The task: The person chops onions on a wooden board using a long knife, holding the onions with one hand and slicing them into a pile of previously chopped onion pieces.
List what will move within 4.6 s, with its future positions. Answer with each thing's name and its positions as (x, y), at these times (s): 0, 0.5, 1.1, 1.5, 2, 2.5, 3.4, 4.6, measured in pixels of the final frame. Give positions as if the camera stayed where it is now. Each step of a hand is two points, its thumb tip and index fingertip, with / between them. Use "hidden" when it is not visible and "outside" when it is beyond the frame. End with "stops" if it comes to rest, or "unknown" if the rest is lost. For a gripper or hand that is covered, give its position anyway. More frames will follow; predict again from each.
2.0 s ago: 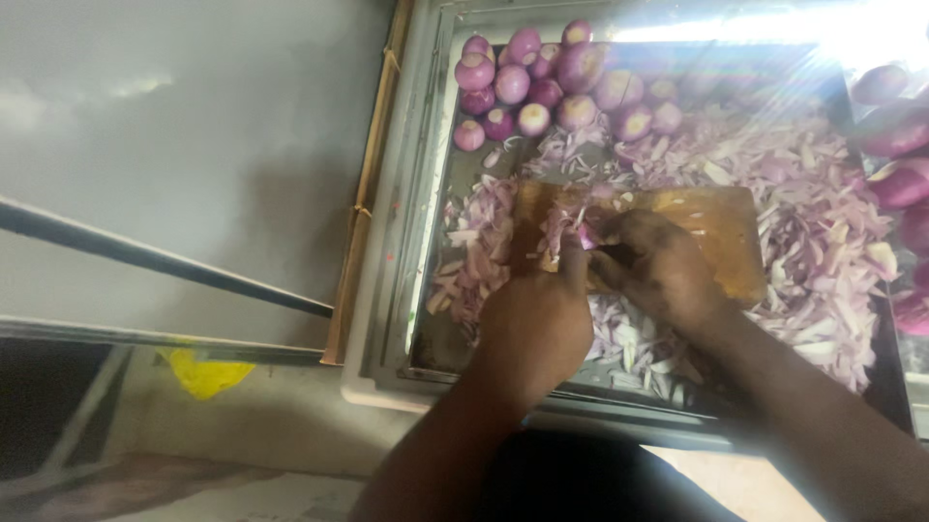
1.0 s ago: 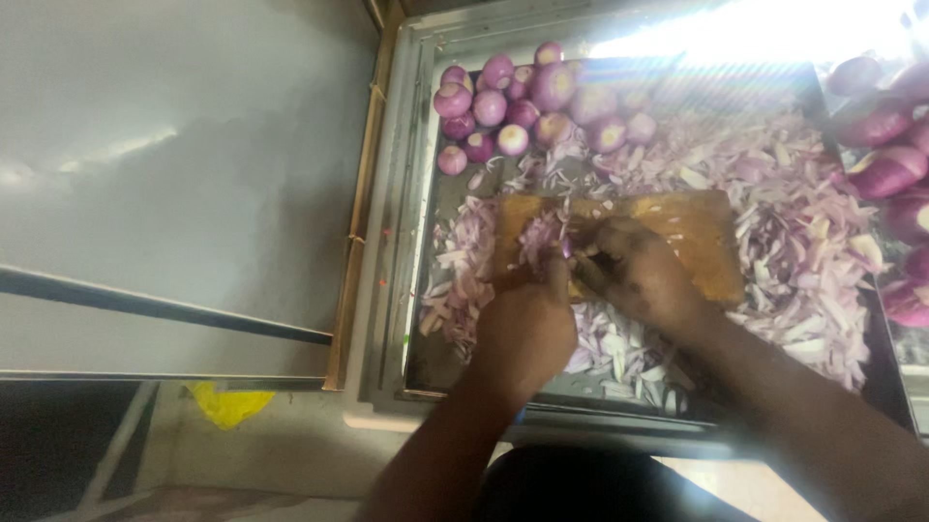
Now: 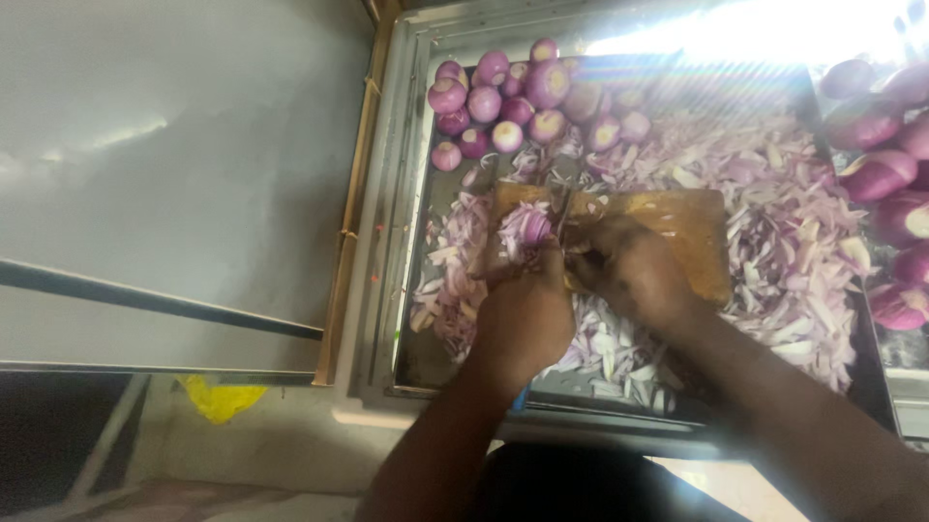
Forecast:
long knife with blue handle: (560, 225) (561, 221) (516, 218) (534, 225) (546, 231) (555, 219) (496, 219) (454, 220)
partly sliced red onion piece: (534, 228) (533, 222) (539, 232) (518, 215) (523, 210) (523, 210) (530, 220) hidden
left hand: (553, 292)/(547, 244) (551, 291)/(547, 245) (516, 293)/(494, 219) (528, 288)/(524, 232) (537, 286)/(540, 235) (544, 289)/(539, 238) (518, 279)/(506, 220) (479, 325)/(460, 287)
right hand: (574, 265)/(570, 245) (573, 259)/(583, 244) (564, 234)/(549, 209) (579, 242)/(562, 220) (576, 248)/(571, 232) (577, 250)/(572, 230) (567, 234)/(555, 216) (510, 141)/(521, 128)

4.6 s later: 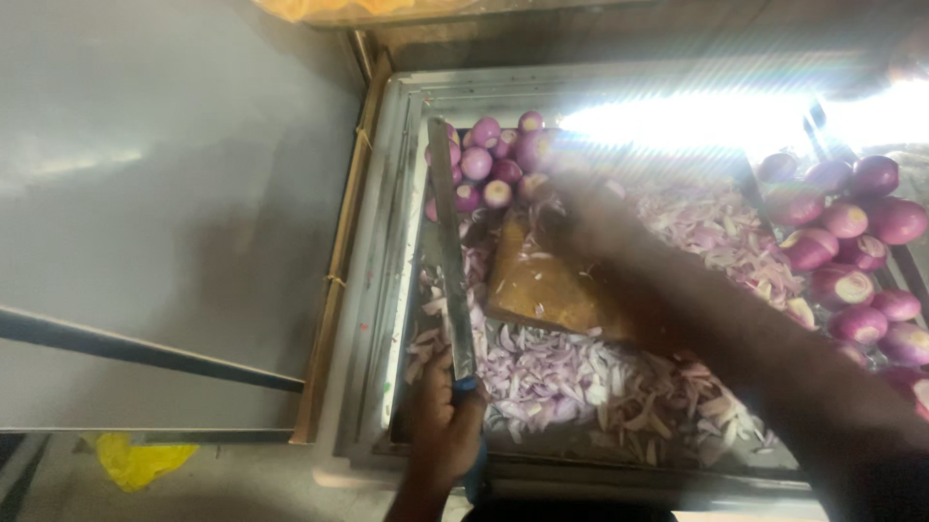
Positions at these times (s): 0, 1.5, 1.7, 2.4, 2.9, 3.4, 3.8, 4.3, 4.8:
long knife with blue handle: (454, 283) (487, 296) (487, 273) (524, 301) (538, 299) (534, 311) (535, 314) (534, 298) (534, 299)
large peeled red onion: (536, 151) (544, 272) (551, 292) (554, 307) stops
left hand: (477, 390)/(458, 350) (496, 398)/(470, 347) (469, 390)/(460, 344) (517, 422)/(499, 353) (528, 433)/(514, 360) (527, 443)/(514, 372) (532, 425)/(518, 359) (536, 405)/(521, 346) (536, 410)/(519, 351)
right hand: (522, 215)/(529, 203) (548, 293)/(544, 265) (548, 318)/(553, 272) (566, 334)/(569, 306) (569, 335)/(563, 301) (566, 341)/(561, 297) (566, 340)/(563, 306) stops

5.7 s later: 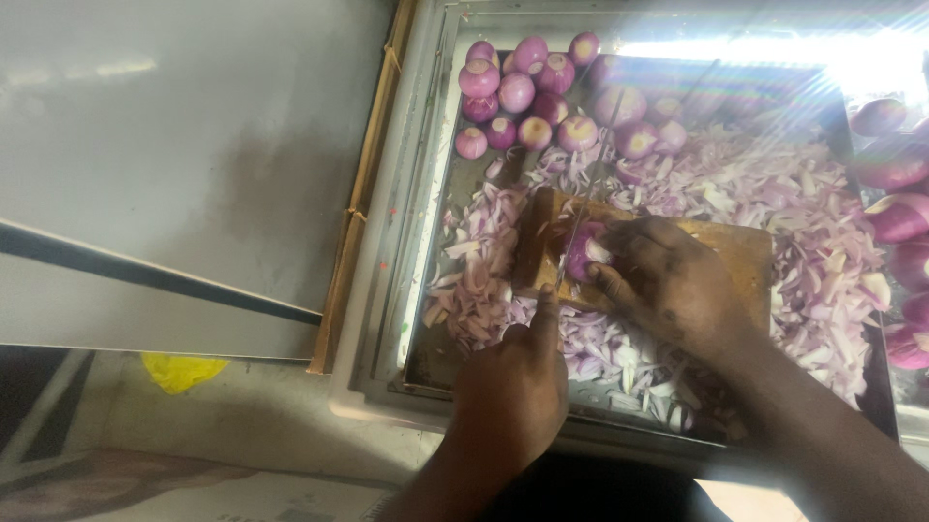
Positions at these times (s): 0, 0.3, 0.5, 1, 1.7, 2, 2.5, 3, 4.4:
left hand: (556, 353)/(547, 294) (558, 357)/(549, 291) (554, 371)/(544, 303) (550, 353)/(540, 288) (556, 340)/(546, 273) (559, 345)/(549, 273) (561, 388)/(536, 313) (563, 367)/(549, 298) (567, 363)/(547, 291)

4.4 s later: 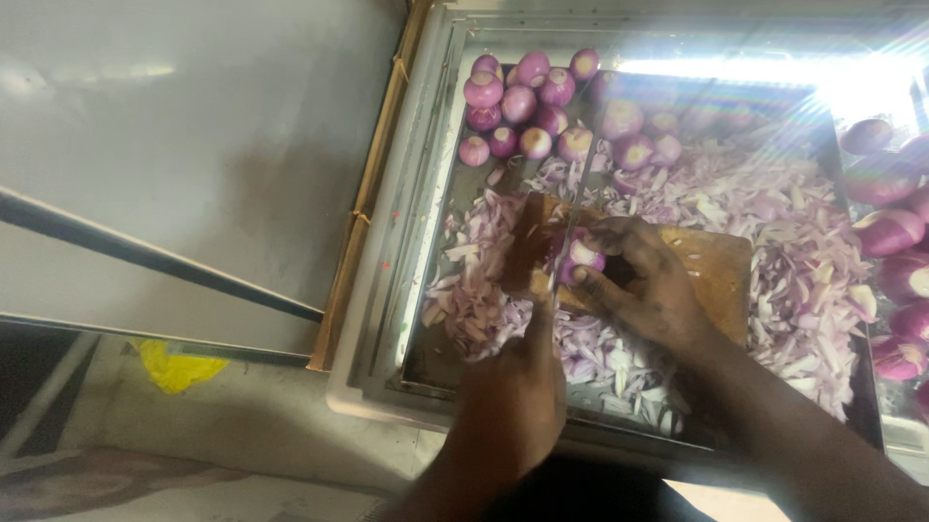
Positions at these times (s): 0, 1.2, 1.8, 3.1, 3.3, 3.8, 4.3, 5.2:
long knife with blue handle: (566, 244) (565, 240) (575, 234) (573, 243) (573, 244) (568, 273) (569, 246) (567, 246)
left hand: (557, 369)/(539, 299) (555, 348)/(545, 289) (562, 354)/(550, 287) (565, 364)/(551, 298) (565, 364)/(549, 297) (563, 401)/(540, 327) (563, 370)/(544, 294) (561, 380)/(542, 301)

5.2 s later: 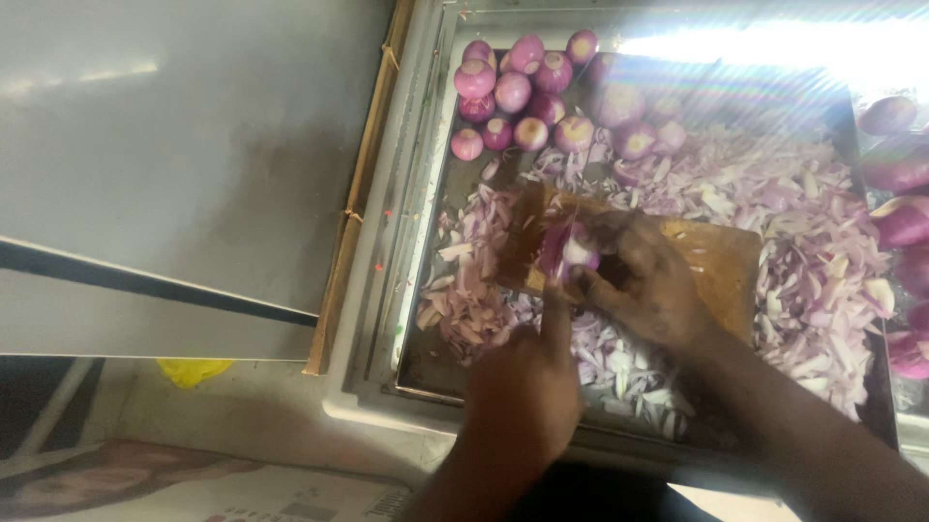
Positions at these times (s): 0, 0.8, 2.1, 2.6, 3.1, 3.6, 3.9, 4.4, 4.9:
large peeled red onion: (569, 251) (567, 243) (569, 245) (568, 241) (573, 239) (570, 239) (570, 237) stops
left hand: (561, 376)/(540, 294) (553, 362)/(542, 301) (561, 365)/(541, 291) (547, 387)/(528, 313) (557, 337)/(550, 279) (560, 347)/(547, 280) (550, 379)/(534, 310) (561, 347)/(547, 282) (560, 320)/(554, 262)
right hand: (573, 271)/(582, 243) (578, 270)/(590, 238) (574, 266)/(584, 237) (576, 267)/(589, 232) (576, 265)/(585, 245) (578, 269)/(589, 233) (582, 264)/(588, 228) (580, 265)/(589, 233) (582, 258)/(593, 222)

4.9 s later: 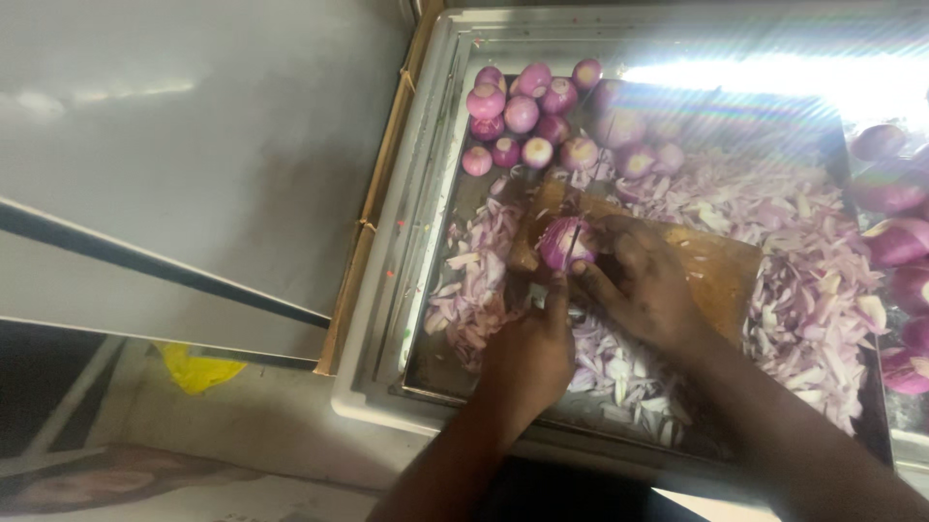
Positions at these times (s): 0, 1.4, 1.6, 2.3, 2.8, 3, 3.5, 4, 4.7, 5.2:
long knife with blue handle: (576, 235) (564, 261) (574, 234) (579, 228) (573, 245) (578, 241) (577, 220) (580, 220) (581, 225) (581, 212)
large peeled red onion: (568, 244) (557, 245) (558, 238) (570, 231) (560, 231) (561, 237) (562, 227) (564, 228) (561, 230) (557, 223)
left hand: (560, 328)/(555, 274) (549, 384)/(532, 319) (559, 320)/(556, 272) (566, 337)/(550, 273) (563, 356)/(544, 293) (572, 350)/(553, 289) (569, 331)/(551, 278) (569, 345)/(544, 280) (568, 356)/(546, 289) (565, 336)/(548, 274)
right hand: (581, 269)/(592, 236) (575, 266)/(585, 238) (581, 268)/(588, 235) (584, 258)/(595, 227) (591, 256)/(600, 230) (580, 268)/(591, 232) (588, 247)/(596, 216) (589, 246)/(599, 222) (591, 251)/(597, 224) (585, 241)/(590, 211)

